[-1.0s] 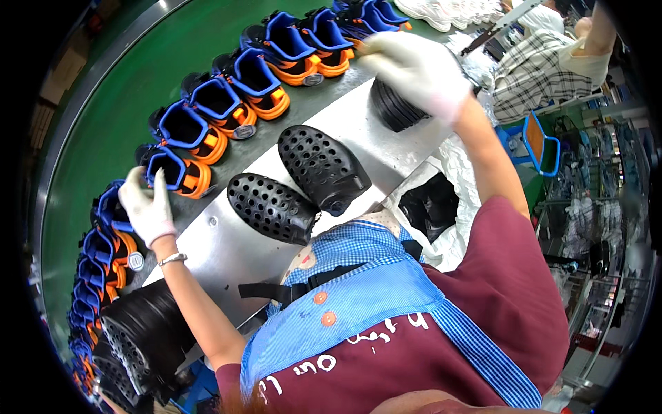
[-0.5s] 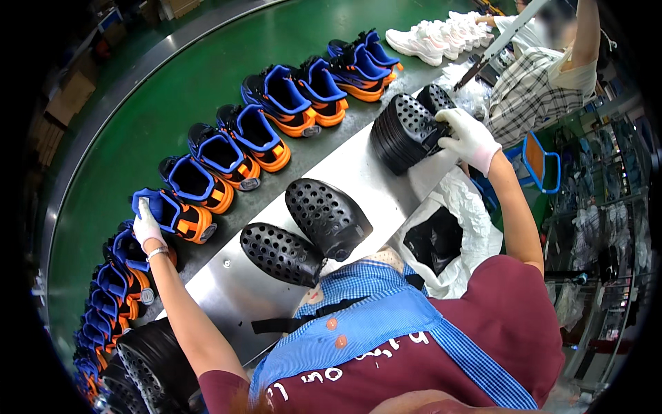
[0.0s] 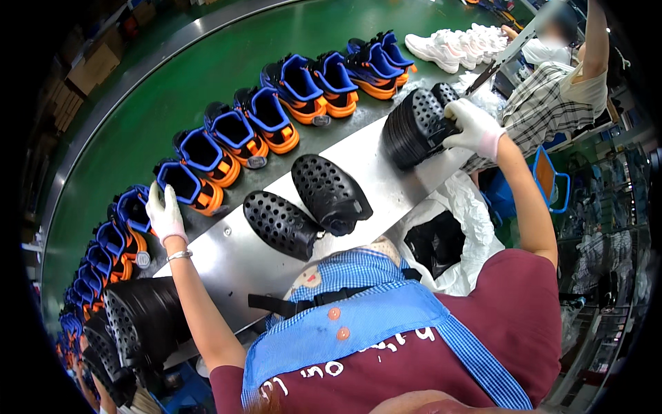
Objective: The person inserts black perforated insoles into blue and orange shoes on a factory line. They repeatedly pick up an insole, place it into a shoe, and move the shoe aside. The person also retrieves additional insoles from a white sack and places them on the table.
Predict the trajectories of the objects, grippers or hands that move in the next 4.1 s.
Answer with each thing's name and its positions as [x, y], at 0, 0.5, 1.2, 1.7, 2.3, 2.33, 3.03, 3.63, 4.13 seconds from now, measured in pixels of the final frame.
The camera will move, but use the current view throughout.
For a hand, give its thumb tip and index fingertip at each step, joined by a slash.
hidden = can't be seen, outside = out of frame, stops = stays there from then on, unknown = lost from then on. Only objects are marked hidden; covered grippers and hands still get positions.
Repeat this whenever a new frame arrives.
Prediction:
blue and orange sneaker: [189, 186] [181, 184] [181, 184] [180, 189] [183, 191] [184, 191] [153, 192] [143, 204] [143, 204]
black perforated insole: [428, 115] [253, 167] [197, 196] hidden hidden hidden hidden hidden hidden
black perforated insole: [447, 96] hidden hidden hidden hidden hidden hidden [456, 106] [401, 85]
left hand: [165, 188]/[152, 185] [195, 158]/[223, 138] [184, 204]/[182, 200] [212, 201]/[208, 201] [215, 199]/[211, 203] [215, 198]/[210, 203] [180, 182]/[162, 176] [205, 188]/[193, 186] [205, 170]/[190, 157]
right hand: [449, 142]/[450, 117] [309, 189]/[282, 143] [208, 200]/[223, 176] [184, 191]/[189, 184] [180, 189]/[184, 186] [180, 188]/[183, 185] [409, 70]/[412, 65] [468, 127]/[476, 112] [423, 113]/[431, 85]

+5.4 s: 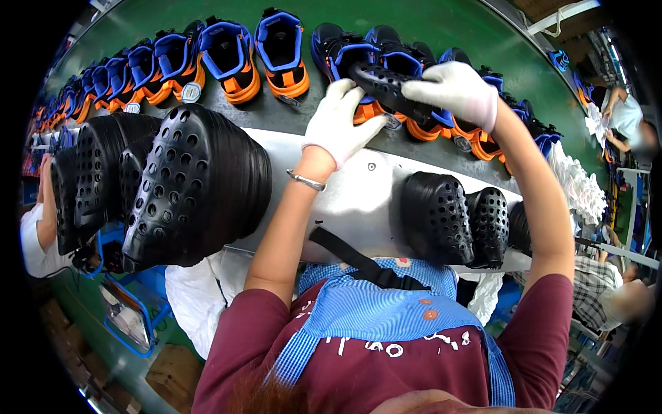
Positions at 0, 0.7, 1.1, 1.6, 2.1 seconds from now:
blue and orange sneaker: [346, 64] [335, 70] [333, 67] [327, 56] [314, 57]
left hand: [379, 113]/[363, 93] [369, 109]/[352, 108] [361, 108]/[348, 106] [342, 82]/[333, 58] [376, 102]/[361, 88]
right hand: [404, 91]/[429, 97] [340, 71]/[339, 67] [343, 71]/[345, 69] [428, 91]/[429, 81] [565, 251]/[567, 246]

